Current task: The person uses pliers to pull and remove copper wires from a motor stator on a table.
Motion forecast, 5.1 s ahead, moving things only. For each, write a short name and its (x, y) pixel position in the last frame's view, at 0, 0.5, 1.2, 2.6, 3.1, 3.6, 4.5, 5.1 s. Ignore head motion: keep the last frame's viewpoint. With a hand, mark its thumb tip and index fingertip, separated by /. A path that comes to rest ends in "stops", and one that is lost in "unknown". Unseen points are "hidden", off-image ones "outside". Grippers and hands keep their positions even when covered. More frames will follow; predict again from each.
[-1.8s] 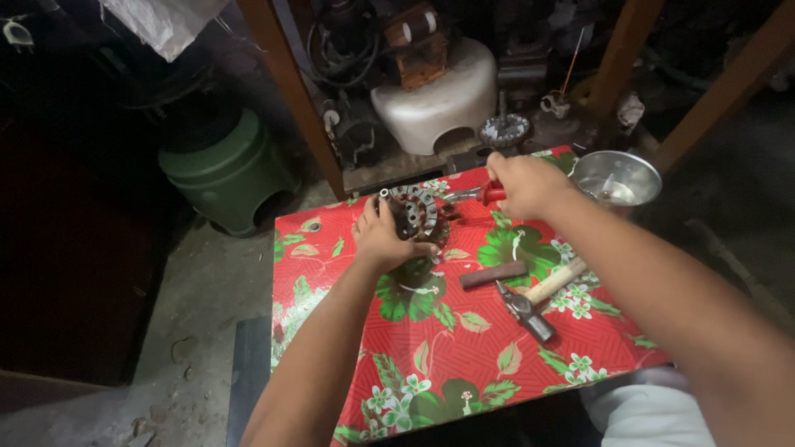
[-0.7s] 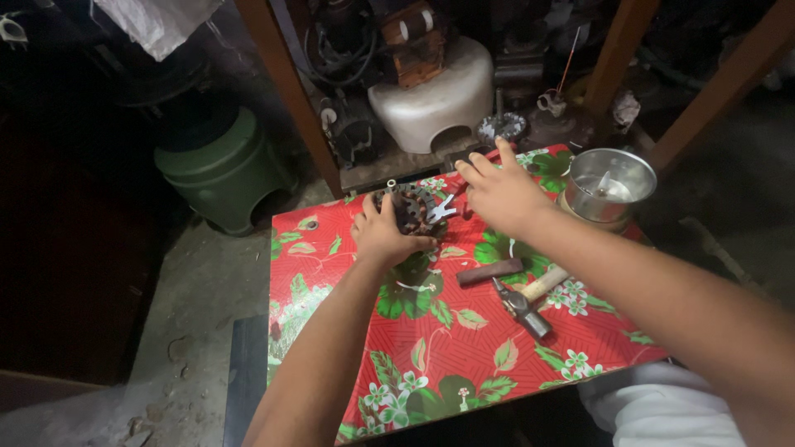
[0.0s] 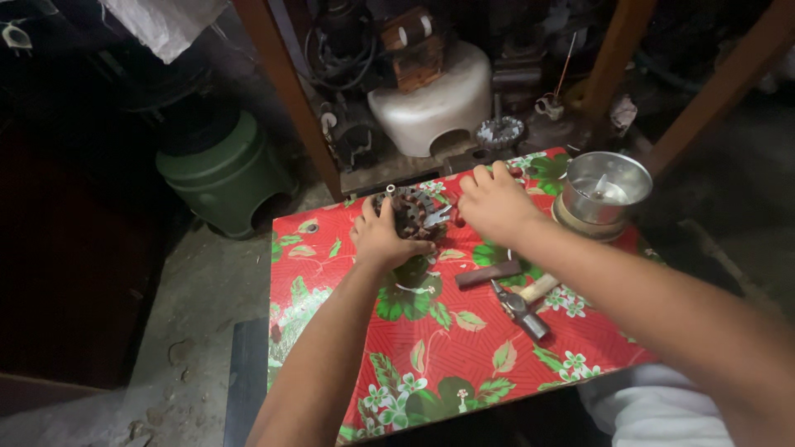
red-handled pliers: (455, 210) (464, 218) (462, 209) (463, 211) (465, 217) (465, 201) (489, 194) (476, 223)
right hand: (480, 213)/(480, 206) (491, 226)/(486, 217) (488, 207)/(481, 203) (481, 225)/(479, 195) (479, 235)/(480, 215) (474, 219)/(474, 205) (513, 212)/(514, 201) (506, 245)/(495, 232)

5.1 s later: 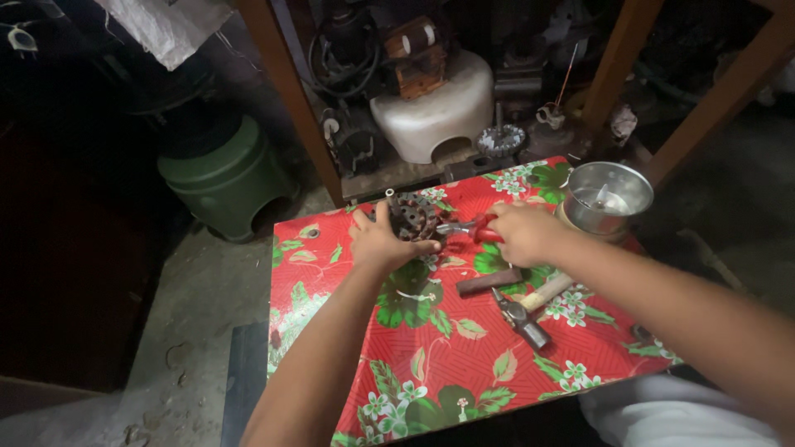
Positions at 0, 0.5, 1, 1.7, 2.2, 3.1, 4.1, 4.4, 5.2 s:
left hand: (438, 251)/(385, 202) (437, 253)/(383, 203) (428, 251)/(375, 206) (426, 255)/(383, 191) (426, 263)/(387, 188) (425, 262)/(386, 199) (426, 255)/(388, 191) stops
right hand: (505, 251)/(495, 238) (503, 253)/(500, 240) (508, 251)/(508, 243) (492, 240)/(488, 230) (504, 245)/(496, 237) (509, 259)/(503, 244) (500, 260)/(497, 241) (498, 256)/(495, 234) (502, 236)/(484, 212)

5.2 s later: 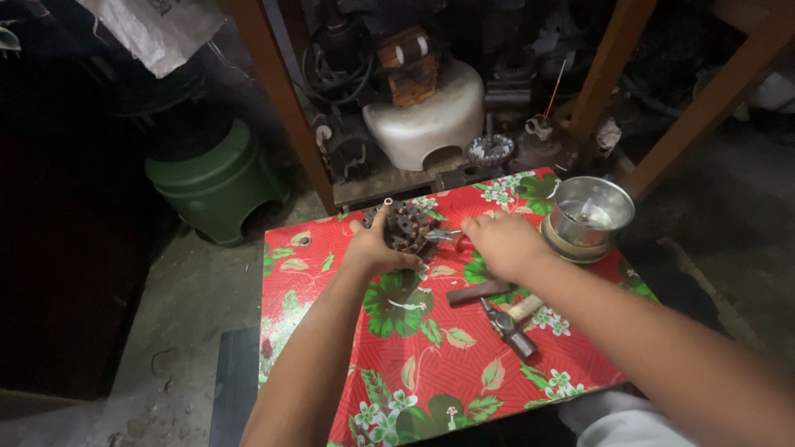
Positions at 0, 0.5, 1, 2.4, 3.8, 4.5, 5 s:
right hand: (492, 253)/(474, 230) (469, 261)/(492, 234) (476, 247)/(479, 226) (470, 258)/(481, 226) (487, 245)/(487, 225) (495, 241)/(481, 226) (490, 225)/(477, 213)

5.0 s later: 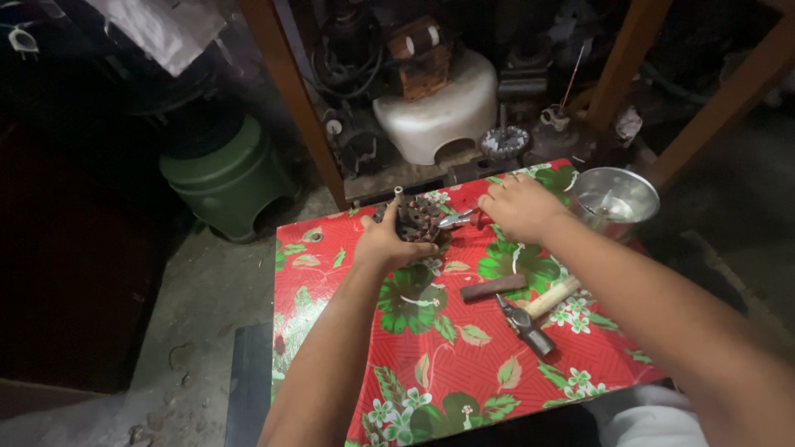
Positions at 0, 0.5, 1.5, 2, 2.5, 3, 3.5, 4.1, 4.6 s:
left hand: (433, 256)/(393, 193) (433, 261)/(394, 197) (429, 265)/(395, 198) (427, 266)/(400, 201) (428, 262)/(394, 196) (432, 221)/(431, 188) (430, 228)/(434, 217) (434, 231)/(437, 221) (427, 226)/(434, 215)
right hand: (503, 218)/(490, 205) (485, 246)/(498, 219) (505, 239)/(494, 217) (503, 261)/(499, 243) (499, 237)/(491, 204) (501, 232)/(482, 211) (501, 227)/(483, 213) (504, 231)/(493, 224) (504, 219)/(491, 205)

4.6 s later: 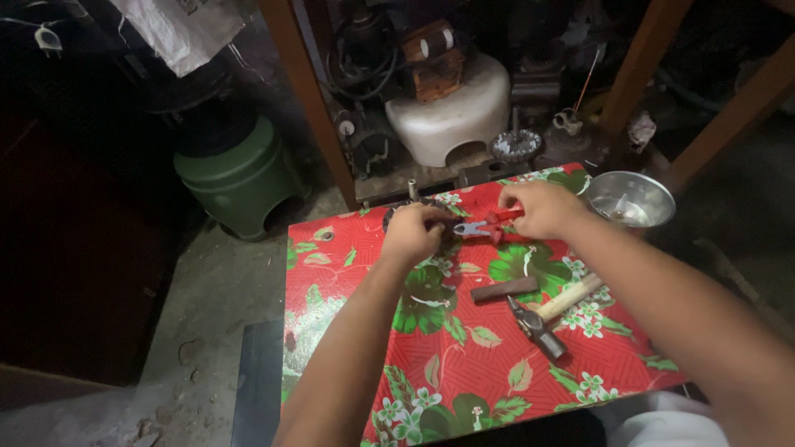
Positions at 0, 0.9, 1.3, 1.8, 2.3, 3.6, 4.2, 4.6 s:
red-handled pliers: (491, 227) (491, 217) (482, 220) (478, 216) (479, 218) (482, 224) (484, 220) (479, 218)
left hand: (441, 227)/(448, 215) (426, 217)/(431, 208) (428, 219)/(434, 209) (431, 218)/(431, 207) (432, 218)/(429, 209) (433, 219)/(430, 210) (445, 244)/(436, 208) (441, 244)/(435, 210)
right hand: (519, 221)/(506, 207) (517, 230)/(499, 227) (515, 236)/(492, 222) (511, 226)/(499, 217) (503, 227)/(495, 193) (498, 254)/(491, 230) (510, 226)/(500, 209) (511, 233)/(493, 213)

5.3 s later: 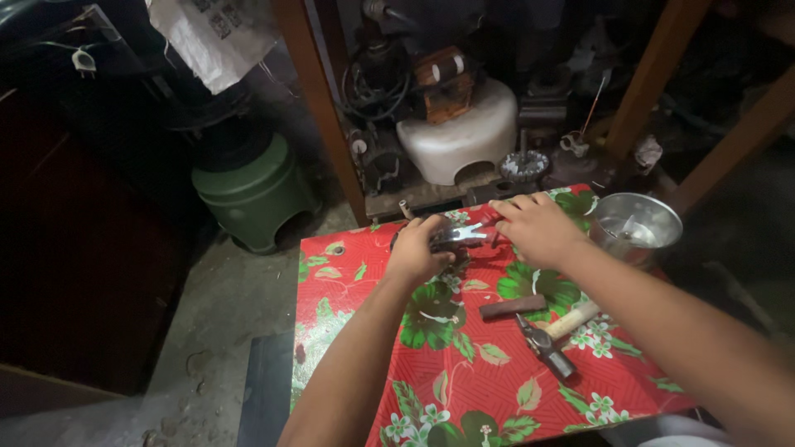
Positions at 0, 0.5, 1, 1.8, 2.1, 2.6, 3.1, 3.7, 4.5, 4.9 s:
round metal motor stator with copper windings: (430, 243) (431, 244) (433, 244) (435, 243) (435, 240) (434, 244) (436, 245) (434, 243) (440, 226) (446, 234)
red-handled pliers: (487, 232) (488, 236) (488, 233) (493, 262) (492, 258) (485, 242) (499, 235) hidden hidden hidden
left hand: (452, 259)/(446, 225) (451, 260)/(445, 229) (455, 258)/(445, 221) (434, 261)/(414, 216) (432, 242)/(409, 218) (430, 237)/(414, 225) (429, 234)/(408, 223) (434, 247)/(398, 230) (416, 233)/(410, 220) (423, 252)/(420, 225)
right hand: (522, 249)/(503, 228) (521, 248)/(509, 236) (519, 257)/(505, 238) (530, 287)/(523, 275) (516, 280)/(510, 269) (504, 247)/(508, 244) (526, 266)/(499, 249) (460, 242)/(469, 239) (489, 222)/(470, 203) (478, 233)/(463, 216)

